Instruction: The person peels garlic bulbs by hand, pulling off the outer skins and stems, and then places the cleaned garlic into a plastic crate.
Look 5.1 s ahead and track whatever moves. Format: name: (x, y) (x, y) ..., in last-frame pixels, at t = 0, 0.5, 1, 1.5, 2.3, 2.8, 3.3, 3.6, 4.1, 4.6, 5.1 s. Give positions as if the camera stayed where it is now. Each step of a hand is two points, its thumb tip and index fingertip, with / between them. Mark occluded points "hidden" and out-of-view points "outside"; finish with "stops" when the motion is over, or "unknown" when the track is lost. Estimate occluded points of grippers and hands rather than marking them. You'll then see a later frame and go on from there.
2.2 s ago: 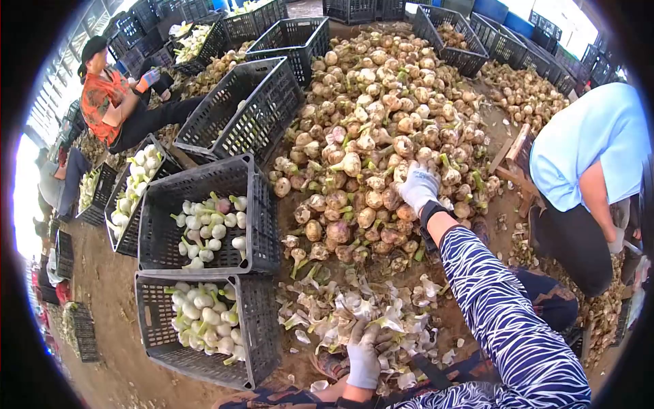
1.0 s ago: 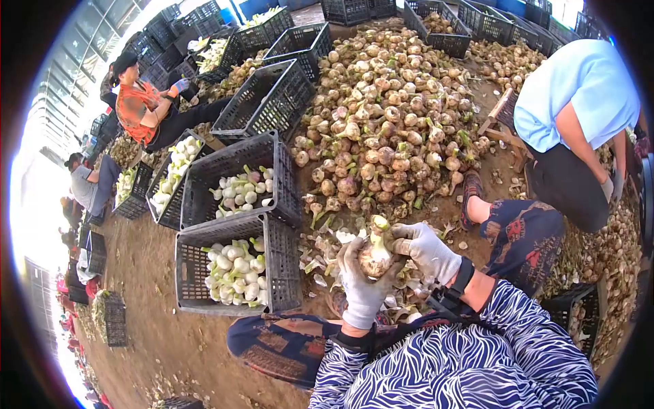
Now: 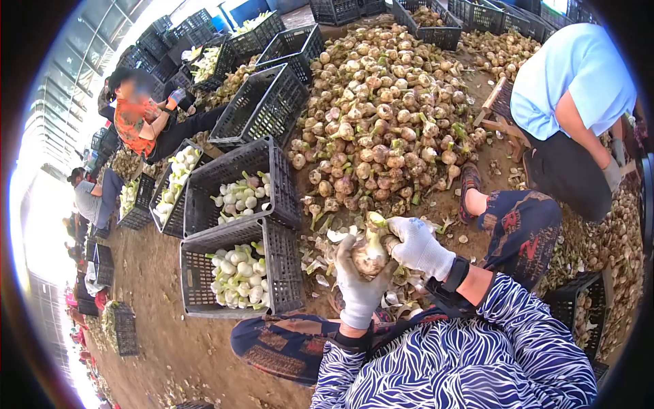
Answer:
garlic bulb: (370, 255) (355, 259) (404, 299) (380, 253) (402, 257) (407, 208) (372, 217) (249, 276) stops
garlic bulb: hidden hidden hidden hidden hidden hidden hidden hidden (391, 150) (356, 241) (362, 256)
left hand: (382, 259)/(354, 235) (329, 256)/(352, 242) (393, 300)/(402, 271) (345, 254)/(365, 240) (365, 253)/(376, 240) (398, 278)/(397, 270) (396, 279)/(377, 263) (403, 278)/(395, 261) (391, 253)/(374, 241) (376, 252)/(348, 227) (385, 269)/(351, 241)
right hand: (387, 238)/(381, 230) (371, 273)/(368, 270) (359, 241)/(360, 247) (393, 272)/(398, 224) (393, 242)/(379, 208) (412, 185)/(408, 177) (360, 189)/(350, 181) (289, 209)/(291, 196) (389, 156)/(391, 149) (372, 217)/(367, 214) (377, 246)/(366, 237)

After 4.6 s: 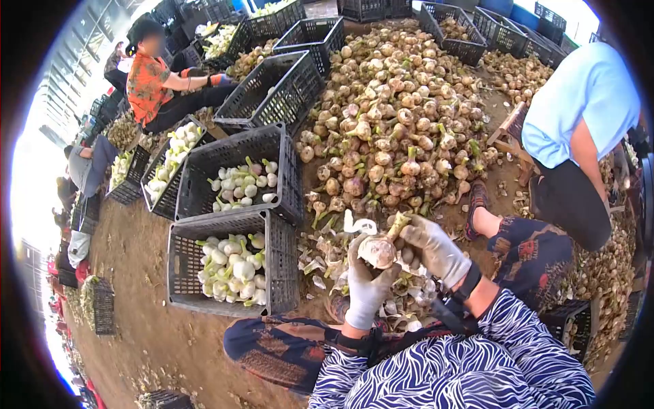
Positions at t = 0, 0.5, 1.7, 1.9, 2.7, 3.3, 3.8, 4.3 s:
garlic bulb: (379, 251) (387, 268) (378, 263) (371, 260) (395, 304) (370, 277) (379, 276) (382, 280)
left hand: (398, 265)/(370, 234) (409, 284)/(375, 250) (385, 271)/(372, 246) (337, 257)/(372, 248) (365, 267)/(403, 265) (361, 294)/(382, 266) (392, 289)/(368, 256) (397, 295)/(368, 253)
right hand: (403, 228)/(394, 223) (405, 260)/(392, 248) (403, 258)/(394, 246) (395, 267)/(384, 252) (435, 305)/(419, 301) (446, 238)/(436, 231) (409, 279)/(402, 258) (392, 258)/(392, 251)

